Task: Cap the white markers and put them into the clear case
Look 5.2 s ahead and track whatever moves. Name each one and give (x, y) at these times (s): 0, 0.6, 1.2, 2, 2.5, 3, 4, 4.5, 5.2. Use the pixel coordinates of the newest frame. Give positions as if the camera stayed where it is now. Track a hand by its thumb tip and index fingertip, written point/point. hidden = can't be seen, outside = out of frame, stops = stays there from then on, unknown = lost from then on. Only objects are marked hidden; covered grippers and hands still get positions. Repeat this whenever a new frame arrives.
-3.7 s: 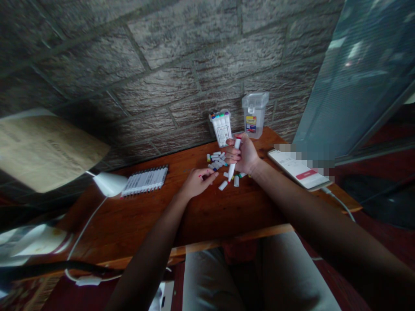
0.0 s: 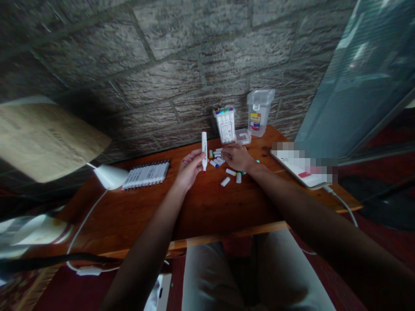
white marker with red end: (204, 151) (206, 151) (201, 151) (194, 150) stops
left hand: (207, 153)/(205, 152) (208, 154)/(205, 149) (209, 155)/(206, 149) (202, 151)/(197, 149) (200, 148)/(196, 148) (196, 146)/(194, 151) (199, 147)/(197, 147) stops
right hand: (222, 154)/(221, 157) (226, 158)/(222, 153) (226, 159)/(223, 154) (211, 167)/(207, 164) (212, 177)/(212, 168) (212, 168)/(206, 160) (212, 177)/(208, 170) (211, 176)/(208, 169) (210, 177)/(210, 173)

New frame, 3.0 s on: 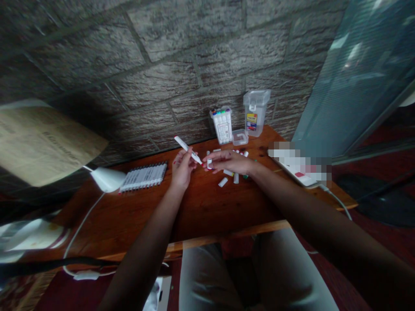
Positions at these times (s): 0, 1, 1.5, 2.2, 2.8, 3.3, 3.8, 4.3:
white marker with red end: (188, 150) (190, 150) (189, 150) (189, 150) (194, 151) (196, 154) (200, 153) (202, 159)
white marker cap with red tip: (209, 163) (208, 172) (207, 172) (207, 171) (206, 168) (211, 162) hidden hidden
left hand: (193, 148)/(191, 152) (196, 149)/(194, 149) (192, 148)/(192, 148) (193, 148)/(192, 147) (200, 153)/(198, 150) (204, 157)/(204, 154) (187, 145)/(189, 149) (194, 151)/(196, 154)
right hand: (209, 169)/(203, 162) (209, 179)/(205, 172) (208, 178)/(205, 171) (208, 179)/(207, 174) (206, 174)/(204, 170) (206, 164)/(206, 164) (208, 160)/(208, 157) (209, 162)/(209, 161)

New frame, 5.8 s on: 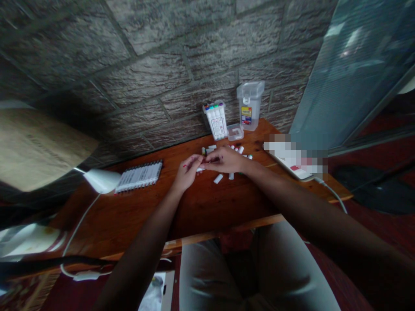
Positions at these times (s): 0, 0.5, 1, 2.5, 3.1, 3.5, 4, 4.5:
left hand: (204, 157)/(204, 162) (202, 158)/(205, 164) (203, 157)/(208, 166) (189, 152)/(200, 149) (183, 153)/(199, 151) stops
right hand: (201, 168)/(206, 170) (199, 163)/(210, 170) (200, 156)/(208, 170) (216, 127)/(199, 141) (215, 132)/(200, 139) (217, 130)/(201, 136) (218, 129)/(201, 137) (213, 132)/(200, 140)

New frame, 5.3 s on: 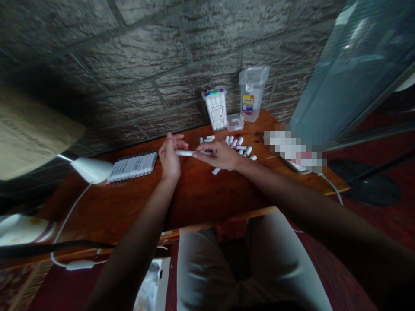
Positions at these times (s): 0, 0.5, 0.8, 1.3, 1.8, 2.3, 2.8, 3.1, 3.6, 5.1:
white marker with red end: (191, 154) (197, 147) (196, 148) (196, 149) (194, 161) (200, 161) (201, 161) (197, 163) (197, 138) (211, 127)
left hand: (169, 131)/(183, 137) (182, 132)/(188, 140) (180, 132)/(187, 139) (184, 136)/(190, 143) (169, 130)/(193, 141) (175, 137)/(200, 142) (167, 141)/(192, 130) (163, 140)/(186, 129) (153, 135)/(179, 133) (185, 139)/(200, 147)
right hand: (193, 156)/(196, 158) (195, 151)/(199, 153) (193, 146)/(204, 156) (197, 144)/(206, 157) (196, 160)/(203, 164) (203, 129)/(197, 138) (209, 124)/(197, 138) (191, 151)/(195, 159) (196, 139)/(198, 147) (207, 117)/(213, 138)

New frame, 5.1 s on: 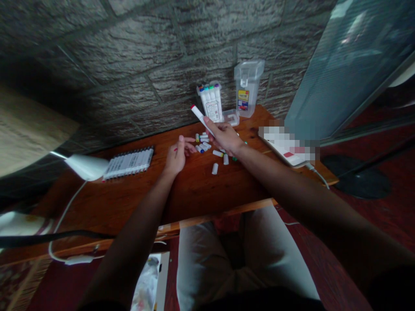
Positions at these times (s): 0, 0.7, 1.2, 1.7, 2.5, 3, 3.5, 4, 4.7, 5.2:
white marker with red end: (205, 123) (201, 119) (200, 124) (200, 124) (199, 126) (199, 126) (203, 121) (202, 123) (195, 127) (199, 126)
right hand: (201, 113)/(207, 133) (196, 121)/(200, 127) (198, 121)/(200, 132) (199, 120)/(198, 131) (199, 117)/(196, 132) (198, 119)/(192, 132) (201, 113)/(197, 128) (202, 112)/(196, 125) (196, 124)/(192, 134) (198, 118)/(194, 133)

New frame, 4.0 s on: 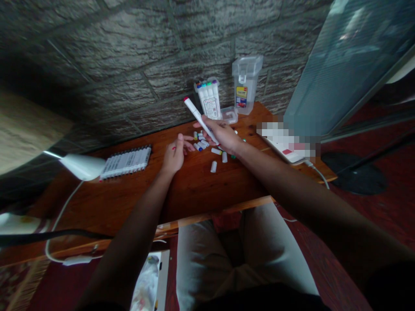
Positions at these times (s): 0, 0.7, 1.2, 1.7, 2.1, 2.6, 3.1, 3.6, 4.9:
white marker with red end: (200, 120) (193, 125) (198, 123) (197, 121) (198, 122) (199, 123) (196, 123) (195, 123) (191, 124)
right hand: (200, 109)/(194, 123) (195, 121)/(190, 132) (196, 116)/(192, 130) (195, 114)/(201, 133) (195, 121)/(195, 129) (196, 123)/(197, 131) (191, 128)/(198, 133) (193, 127)/(195, 134) (190, 128)/(190, 133)

